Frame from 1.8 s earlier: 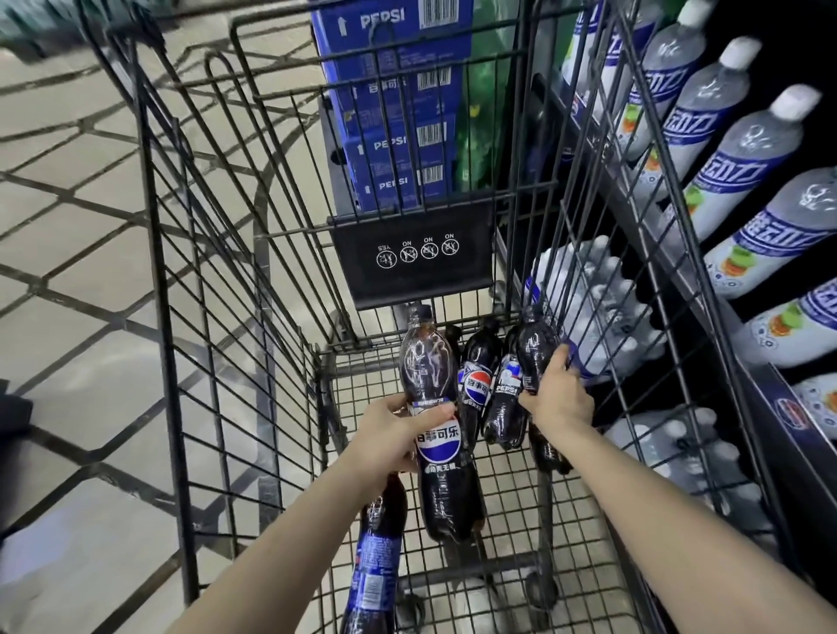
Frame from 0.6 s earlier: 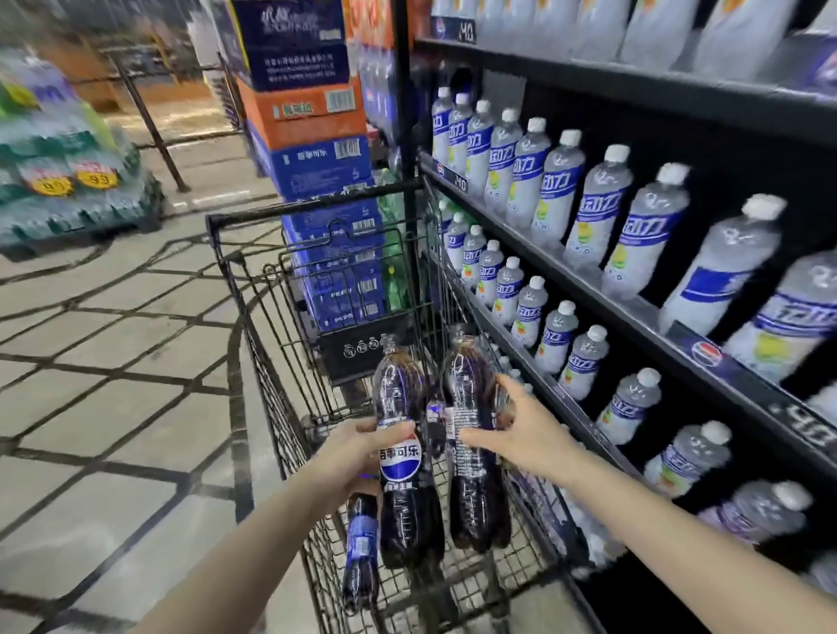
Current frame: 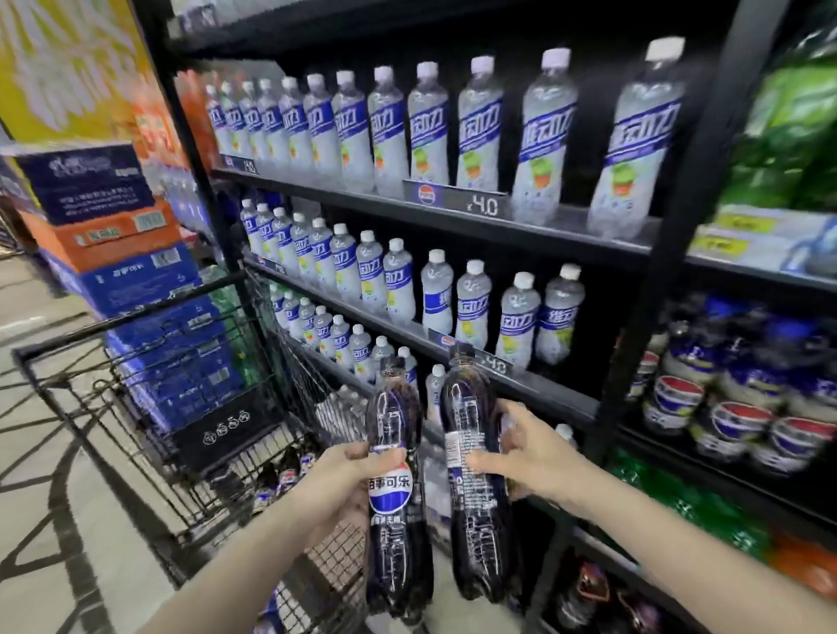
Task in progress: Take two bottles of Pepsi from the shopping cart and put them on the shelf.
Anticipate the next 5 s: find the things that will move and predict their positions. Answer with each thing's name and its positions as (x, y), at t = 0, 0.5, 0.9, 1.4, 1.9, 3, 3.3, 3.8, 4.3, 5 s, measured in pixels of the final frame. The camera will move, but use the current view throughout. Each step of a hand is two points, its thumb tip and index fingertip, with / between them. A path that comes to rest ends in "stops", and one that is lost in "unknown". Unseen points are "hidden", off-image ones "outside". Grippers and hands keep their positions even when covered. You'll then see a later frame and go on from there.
black-capped Pepsi bottle: (394, 489) (719, 544) outside outside outside outside outside outside outside outside
black-capped Pepsi bottle with dark blue label: (475, 473) (820, 570) outside outside outside outside outside outside outside outside
left hand: (408, 459)/(404, 470) (727, 506)/(702, 506) outside outside outside outside outside outside outside outside
right hand: (464, 462)/(474, 409) (836, 560)/(827, 481) outside outside outside outside outside outside outside outside

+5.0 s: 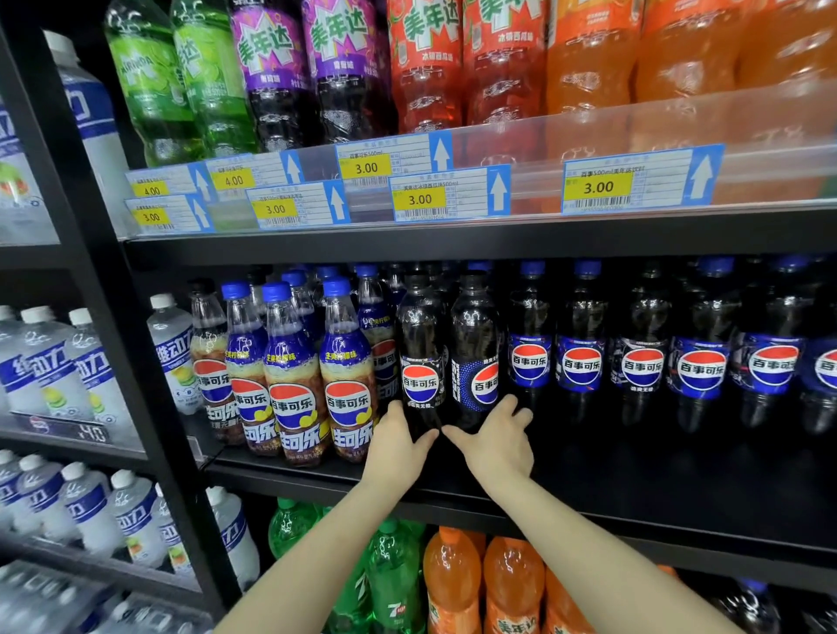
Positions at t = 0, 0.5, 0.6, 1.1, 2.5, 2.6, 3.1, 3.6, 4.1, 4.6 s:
black-capped Pepsi bottle: (421, 366) (421, 364) (421, 364) (419, 361) (214, 307) hidden hidden hidden hidden hidden
left hand: (433, 428)/(409, 408) (432, 425)/(410, 406) (433, 424)/(410, 410) (433, 428)/(411, 413) outside outside outside outside outside outside
right hand: (445, 428)/(503, 406) (452, 433)/(497, 411) (451, 435)/(499, 412) (462, 441)/(474, 439) outside outside outside outside outside outside

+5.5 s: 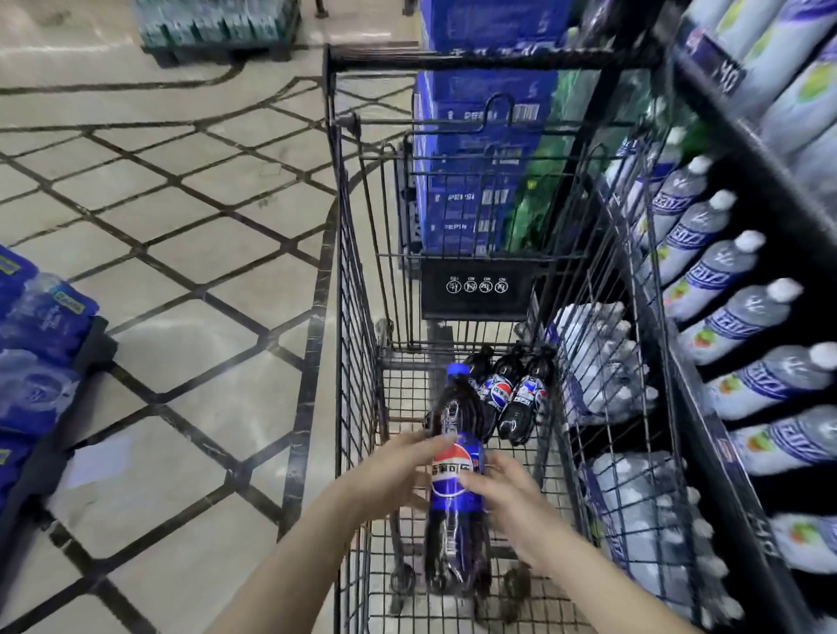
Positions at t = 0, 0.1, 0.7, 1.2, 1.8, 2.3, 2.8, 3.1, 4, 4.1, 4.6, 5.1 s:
blue-capped Pepsi bottle: (456, 481) (464, 465) (459, 403) (468, 366) (465, 376) (511, 442) hidden hidden hidden hidden hidden hidden
black-capped Pepsi bottle with white patterned label: (527, 396) (527, 396) (527, 396) (529, 394) (533, 402) (581, 409) hidden hidden hidden hidden hidden hidden
left hand: (466, 440)/(457, 445) (470, 436)/(473, 445) (470, 391)/(455, 375) (477, 354)/(470, 344) (471, 367)/(457, 349) (517, 417)/(501, 389) outside unknown
right hand: (451, 484)/(461, 460) (461, 474)/(465, 449) (514, 398)/(510, 399) (516, 397)/(527, 404) (515, 413)/(530, 413) (546, 436)/(574, 395) unknown

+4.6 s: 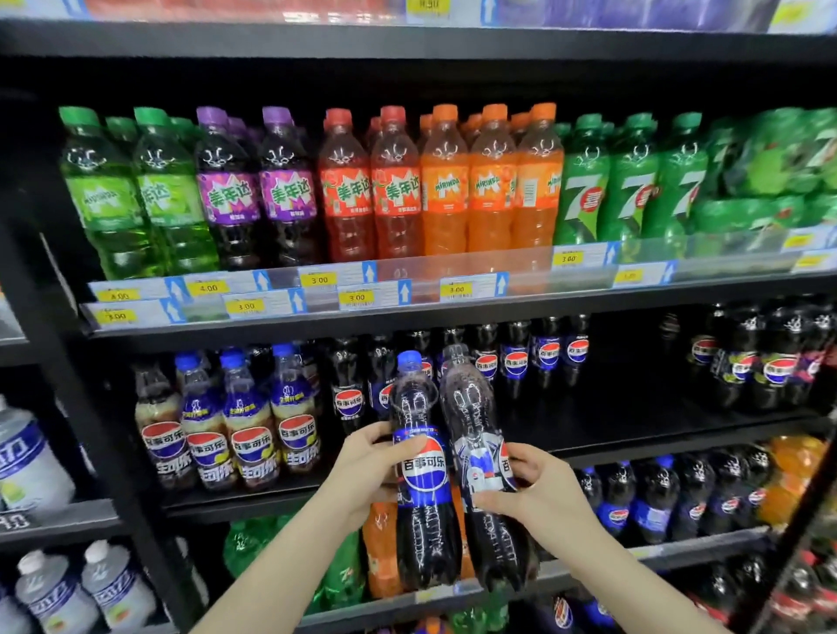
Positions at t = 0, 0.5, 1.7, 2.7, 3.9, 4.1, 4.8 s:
blue-capped Pepsi bottle: (421, 469) (432, 433) (431, 381) (434, 384) (424, 378) stops
black-capped Pepsi bottle with white patterned label: (481, 467) (490, 419) (474, 381) (473, 382) (461, 377) stops
left hand: (430, 442)/(420, 428) (436, 415)/(429, 403) (437, 382)/(415, 357) (450, 434)/(419, 413) (430, 423)/(413, 415) (415, 405)/(399, 393) (183, 504)/(162, 491)
right hand: (474, 508)/(485, 461) (477, 440)/(493, 412) (456, 405)/(484, 383) (471, 433)/(476, 398) (462, 409)/(473, 397) (461, 391)/(464, 384) (253, 443)/(255, 418)

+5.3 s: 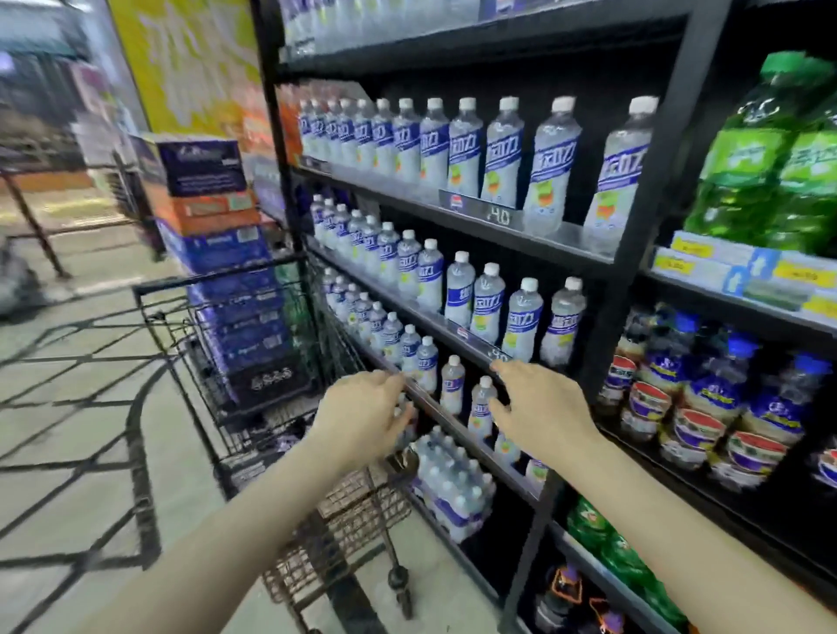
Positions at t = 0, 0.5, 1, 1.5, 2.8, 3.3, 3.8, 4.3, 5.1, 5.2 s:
black-capped Pepsi bottle: hidden (309, 438) (309, 438) (309, 438) (300, 422) (266, 403) (244, 411) (241, 402) (249, 388) (251, 387)
black-capped Pepsi bottle with patterned label: hidden (292, 461) (292, 461) (292, 461) (292, 461) (289, 460) (286, 459) (301, 471) (313, 448) (313, 437)
left hand: (416, 400)/(405, 380) (281, 347)/(272, 335) (256, 354)/(250, 352) (269, 384)/(265, 386) (281, 406)/(271, 407) (277, 394)/(264, 401) (252, 402)/(245, 404) (248, 394)/(241, 393) (259, 380)/(252, 383) (260, 378)/(253, 380)
right hand: (485, 380)/(485, 356) (331, 334)/(339, 327) (306, 353)/(311, 352) (305, 402)/(310, 403) (286, 433)/(295, 431) (257, 417)/(267, 407) (271, 421)/(274, 431) (269, 440)/(280, 449) (271, 409)/(285, 406) (271, 396)/(286, 392)

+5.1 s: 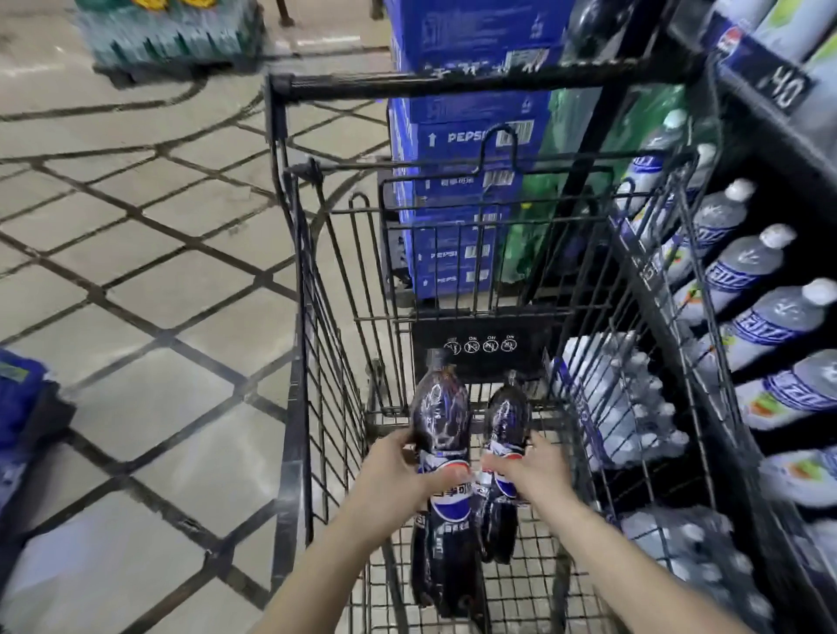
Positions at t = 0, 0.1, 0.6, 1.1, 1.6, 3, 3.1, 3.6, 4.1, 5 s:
black-capped Pepsi bottle: (447, 484) (461, 525) hidden hidden hidden hidden hidden hidden hidden hidden
black-capped Pepsi bottle with patterned label: (504, 468) (518, 475) outside hidden hidden hidden hidden hidden hidden hidden
left hand: (477, 476)/(457, 447) (486, 497)/(463, 464) unknown
right hand: (471, 463)/(497, 452) (484, 471)/(517, 458) outside unknown

